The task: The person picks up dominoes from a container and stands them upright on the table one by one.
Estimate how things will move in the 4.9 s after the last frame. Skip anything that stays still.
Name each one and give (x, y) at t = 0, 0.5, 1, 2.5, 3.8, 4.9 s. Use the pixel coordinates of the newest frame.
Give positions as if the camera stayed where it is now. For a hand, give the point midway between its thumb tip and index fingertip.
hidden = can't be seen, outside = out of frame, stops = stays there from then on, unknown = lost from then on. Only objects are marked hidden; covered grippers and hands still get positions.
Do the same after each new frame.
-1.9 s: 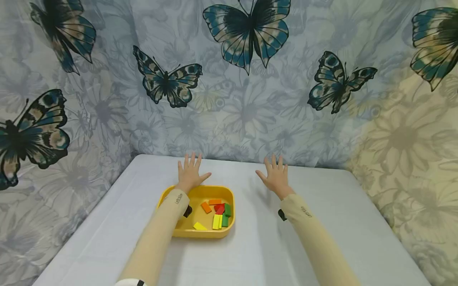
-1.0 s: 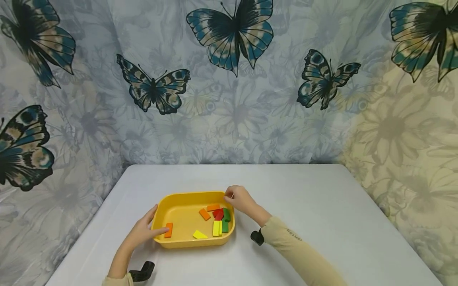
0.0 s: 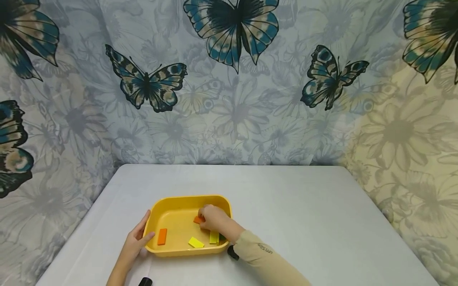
orange domino: (198, 219) (198, 214) (224, 194) (245, 205) stops
right hand: (206, 223) (205, 218) (230, 196) (252, 207) (214, 209) (218, 219)

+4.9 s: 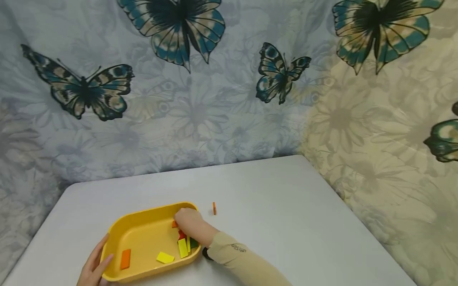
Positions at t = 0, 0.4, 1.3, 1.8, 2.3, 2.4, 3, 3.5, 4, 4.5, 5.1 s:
orange domino: (175, 225) (171, 220) (220, 196) (222, 202) stops
red domino: (182, 234) (182, 234) (182, 234) (182, 234) (182, 234) (182, 234) (182, 234) (177, 239) (171, 241) (181, 240) (181, 240)
right hand: (183, 226) (179, 223) (225, 198) (227, 204) (226, 200) (224, 197) (179, 227) (181, 231) (183, 236) (183, 231) (182, 231)

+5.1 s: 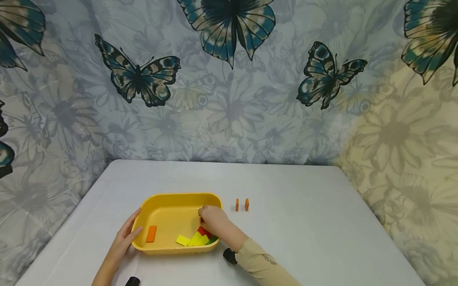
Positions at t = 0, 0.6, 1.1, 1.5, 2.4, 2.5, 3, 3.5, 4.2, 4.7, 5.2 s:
red domino: hidden (215, 206) (262, 196) (259, 204) stops
right hand: (207, 222) (222, 202) (268, 195) (266, 203) (266, 200) (265, 200) (252, 194) (205, 217) (207, 225) (201, 234) (204, 235)

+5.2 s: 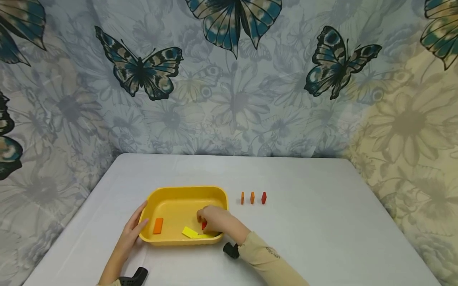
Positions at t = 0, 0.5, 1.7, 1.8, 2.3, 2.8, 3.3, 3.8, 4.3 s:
red domino: (204, 225) (203, 217) (284, 186) (282, 189) (273, 199) stops
right hand: (209, 229) (203, 220) (288, 188) (287, 190) (280, 199) stops

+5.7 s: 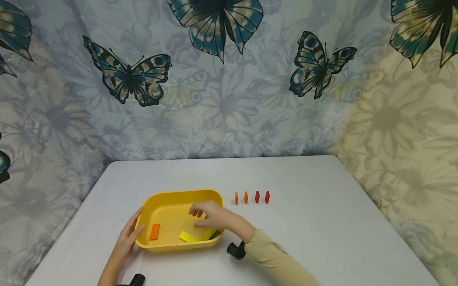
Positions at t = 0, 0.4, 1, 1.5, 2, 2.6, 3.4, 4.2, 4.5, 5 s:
yellow domino: (198, 240) (198, 240) (195, 240) (192, 240) (193, 226) (213, 202) (278, 188) (277, 197) stops
right hand: (202, 221) (201, 240) (203, 242) (202, 243) (199, 231) (218, 201) (282, 190) (284, 199) (283, 193) (238, 190)

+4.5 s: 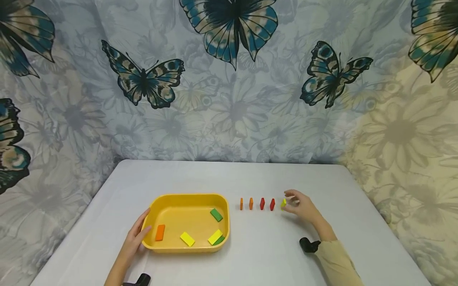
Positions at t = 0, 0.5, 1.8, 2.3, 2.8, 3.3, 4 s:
yellow domino: (215, 237) (215, 237) (206, 234) (213, 211) (243, 219) stops
right hand: (290, 200) (245, 196) (215, 234) (220, 213) (249, 221) (247, 224) (246, 214)

